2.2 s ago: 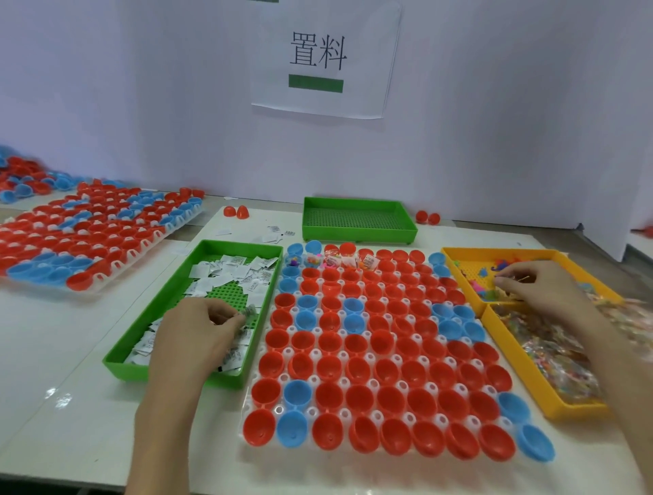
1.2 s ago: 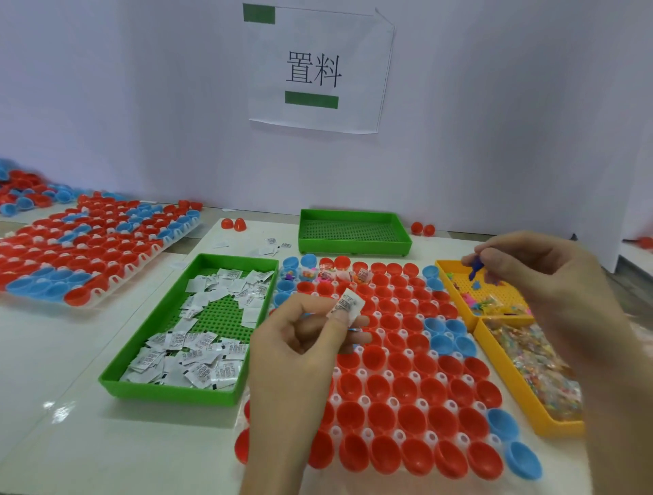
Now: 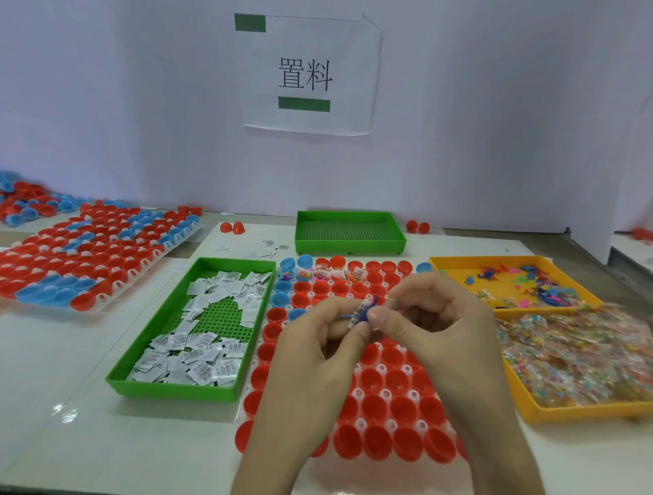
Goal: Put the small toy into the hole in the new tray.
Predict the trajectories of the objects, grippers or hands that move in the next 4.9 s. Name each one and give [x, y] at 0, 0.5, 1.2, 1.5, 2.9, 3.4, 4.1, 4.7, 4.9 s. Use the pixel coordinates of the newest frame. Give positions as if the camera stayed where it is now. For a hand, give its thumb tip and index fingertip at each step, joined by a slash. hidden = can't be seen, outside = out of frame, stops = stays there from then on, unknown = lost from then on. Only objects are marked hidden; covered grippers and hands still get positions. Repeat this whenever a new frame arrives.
white paper label: [359, 313] [372, 320] [368, 344] [361, 330] [377, 268] [374, 277] stops
small dark blue toy: [367, 309] [372, 311] [365, 334] [371, 326] [375, 270] [372, 278] stops
left hand: [376, 318]/[390, 313] [376, 322]/[388, 306] [369, 336]/[372, 304] [355, 333]/[356, 324] [312, 316]/[321, 311] [296, 313]/[303, 305] [253, 308]/[261, 300] [223, 360]/[240, 338] [220, 343]/[225, 323]
right hand: [369, 317]/[385, 297] [416, 306]/[410, 292] [367, 331]/[364, 312] [375, 327]/[375, 302] [373, 259]/[376, 253] [369, 274]/[372, 267] [373, 261]/[374, 259] [475, 295]/[471, 292] [473, 283]/[471, 278]

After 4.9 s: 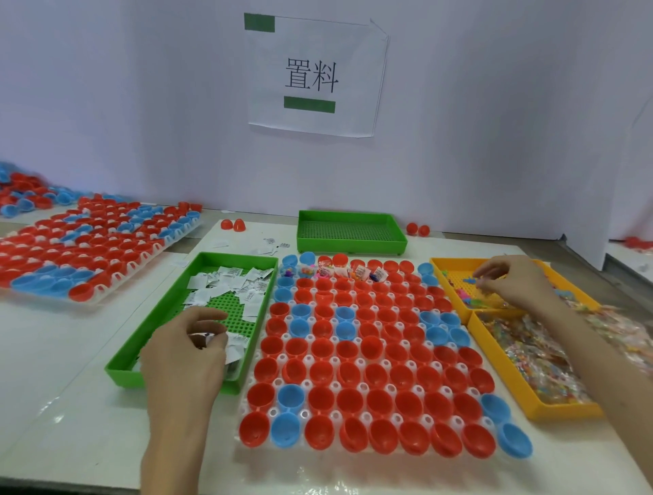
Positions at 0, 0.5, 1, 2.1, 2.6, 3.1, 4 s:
white paper label: [209, 340] [254, 299] [354, 299] [340, 290] [366, 299] [353, 292] [379, 283]
clear packet of colorful beads: hidden [440, 254] [358, 291] [332, 292] [359, 302] [346, 294] [378, 287]
left hand: [223, 335]/[229, 315] [265, 289]/[256, 284] [346, 293]/[346, 279] [338, 312]/[338, 284] [361, 318]/[356, 293] [352, 317]/[338, 298] [342, 318]/[341, 302]
right hand: [474, 284]/[473, 278] [434, 243]/[443, 231] [354, 281]/[371, 274] [470, 293]/[470, 291] [390, 263]/[389, 252] [363, 287]/[353, 273] [379, 284]/[385, 269]

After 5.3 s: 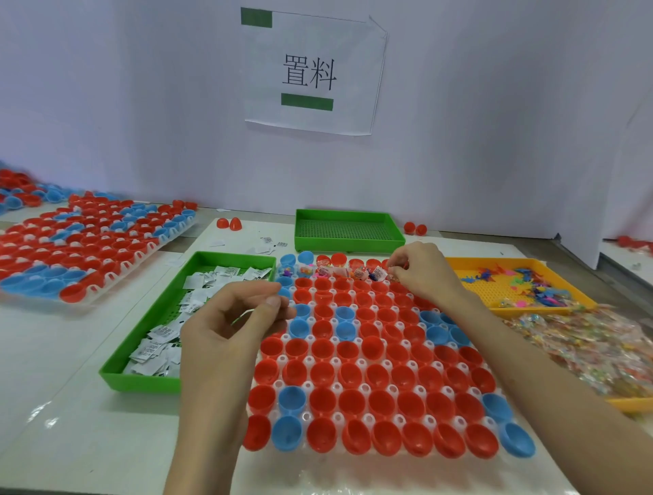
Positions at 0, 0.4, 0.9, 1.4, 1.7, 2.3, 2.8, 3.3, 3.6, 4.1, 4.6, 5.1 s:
white paper label: hidden hidden hidden [221, 337] [228, 324] [221, 313] [276, 296] [397, 302] [402, 305] [379, 308] [368, 305] [367, 300]
clear packet of colorful beads: hidden hidden hidden hidden hidden [520, 321] [553, 273] [424, 295] [405, 306] [368, 307] [360, 305] [365, 301]
left hand: [276, 302]/[280, 290] [240, 343]/[254, 322] [235, 355]/[251, 332] [227, 341]/[235, 328] [233, 322]/[234, 313] [207, 306]/[207, 304] [279, 292]/[272, 283] [385, 309]/[388, 283] [394, 300]/[400, 281] [375, 320]/[371, 284] [364, 307]/[369, 286] [358, 299]/[362, 277]
right hand: [394, 265]/[386, 265] [390, 268]/[383, 263] [483, 270]/[478, 266] [486, 325]/[480, 319] [496, 324]/[489, 320] [514, 325]/[505, 306] [555, 274]/[566, 266] [424, 299]/[433, 288] [405, 308]/[412, 298] [480, 249]/[470, 242] [462, 297]/[458, 291] [492, 268]/[475, 261]

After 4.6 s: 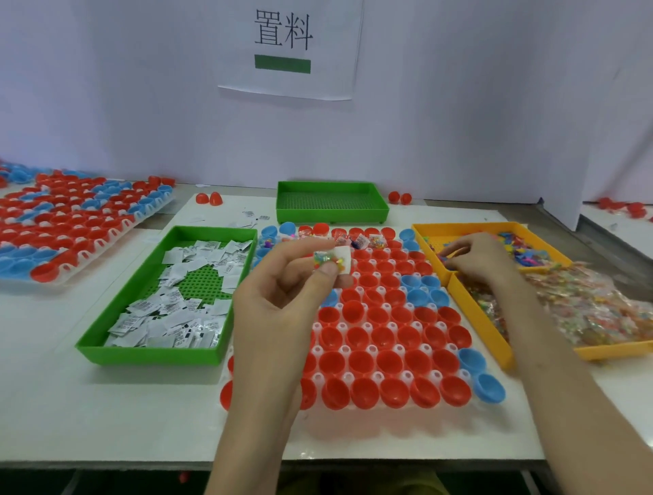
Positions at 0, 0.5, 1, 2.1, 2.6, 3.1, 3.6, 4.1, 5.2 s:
white paper label: [336, 260] [335, 254] [352, 255] [343, 254] [397, 226] [391, 240] stops
clear packet of colorful beads: [328, 260] [333, 255] [352, 258] [341, 257] [397, 228] [391, 242] stops
small light blue toy: hidden [464, 234] [403, 229] [329, 266] hidden hidden hidden hidden hidden
left hand: [336, 266]/[339, 243] [328, 257]/[333, 235] [351, 266]/[346, 243] [351, 274]/[336, 263] [294, 264]/[296, 250] [281, 269]/[288, 258] [272, 272]/[278, 261] [216, 307]/[219, 288] [220, 294]/[225, 296]
right hand: [444, 261]/[440, 256] [474, 231]/[456, 225] [407, 216]/[409, 199] [345, 265]/[350, 237] [395, 230]/[395, 216] [388, 245]/[387, 238] [390, 239]/[384, 236] [450, 208]/[443, 207] [477, 287]/[471, 283]

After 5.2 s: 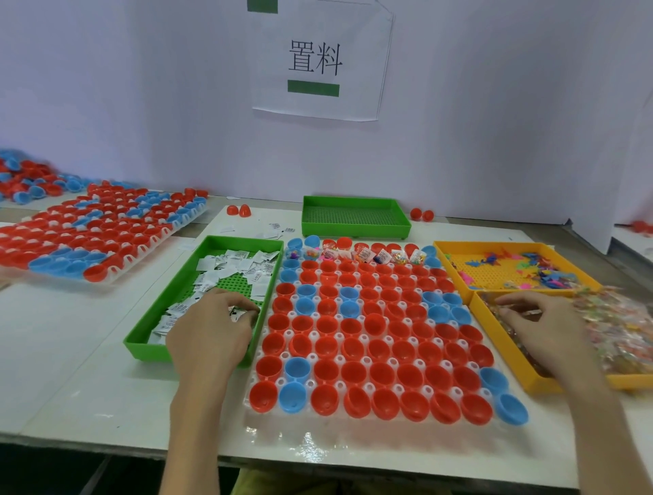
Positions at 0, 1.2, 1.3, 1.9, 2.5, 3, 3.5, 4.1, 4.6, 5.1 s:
white paper label: [239, 314] [375, 238] [380, 250] [379, 272] [377, 269] [384, 276] [384, 279] [401, 278] [435, 253] [432, 260]
clear packet of colorful beads: hidden [396, 245] [383, 251] [377, 270] [374, 268] [381, 274] [381, 280] [402, 277] [435, 254] [432, 261]
small pink toy: [467, 279] [467, 279] [467, 279] [467, 279] [469, 272] [440, 252] [391, 277] hidden hidden hidden
left hand: [249, 300]/[253, 303] [363, 238]/[362, 227] [365, 248]/[376, 241] [371, 272]/[376, 248] [374, 268]/[378, 253] [382, 277]/[379, 260] [382, 285]/[376, 269] [362, 286]/[361, 269] [315, 268]/[320, 259] [310, 266]/[314, 260]
right hand: [500, 306]/[494, 303] [409, 247]/[408, 228] [381, 262]/[388, 240] [467, 227]/[457, 226] [462, 279]/[461, 268] [446, 250]/[450, 244] [394, 277]/[391, 265] [402, 279]/[404, 267] [436, 250]/[434, 246] [430, 263]/[427, 261]

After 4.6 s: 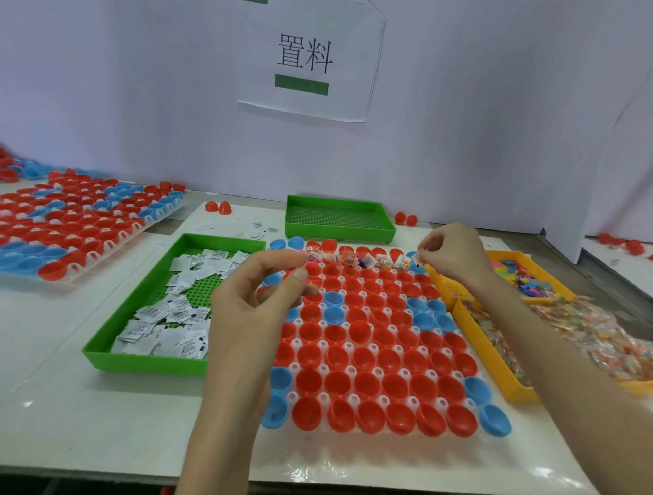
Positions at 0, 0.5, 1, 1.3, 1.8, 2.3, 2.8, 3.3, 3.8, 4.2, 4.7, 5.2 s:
white paper label: hidden hidden hidden hidden [212, 318] [215, 295] [227, 281] [352, 283] [351, 293] [349, 298] [353, 292] [356, 294]
small light blue toy: hidden hidden [456, 270] [456, 270] [461, 272] [461, 277] [437, 247] [353, 282] [353, 295] [351, 298] [356, 292] [360, 295]
left hand: [302, 274]/[307, 265] [296, 272]/[301, 265] [229, 302]/[243, 288] [226, 334]/[239, 304] [227, 315]/[229, 302] [211, 284]/[210, 280] [223, 275]/[224, 269] [346, 284]/[358, 265] [362, 306]/[364, 280] [352, 310]/[353, 285] [356, 302]/[359, 272] [360, 307]/[360, 274]
right hand: [421, 255]/[419, 252] [414, 268]/[411, 267] [436, 242]/[434, 241] [467, 267]/[470, 254] [453, 273]/[453, 271] [461, 273]/[458, 276] [441, 241]/[435, 244] [362, 280]/[367, 269] [357, 294]/[362, 283] [454, 276]/[449, 275] [473, 308]/[469, 302] [501, 307]/[501, 297]

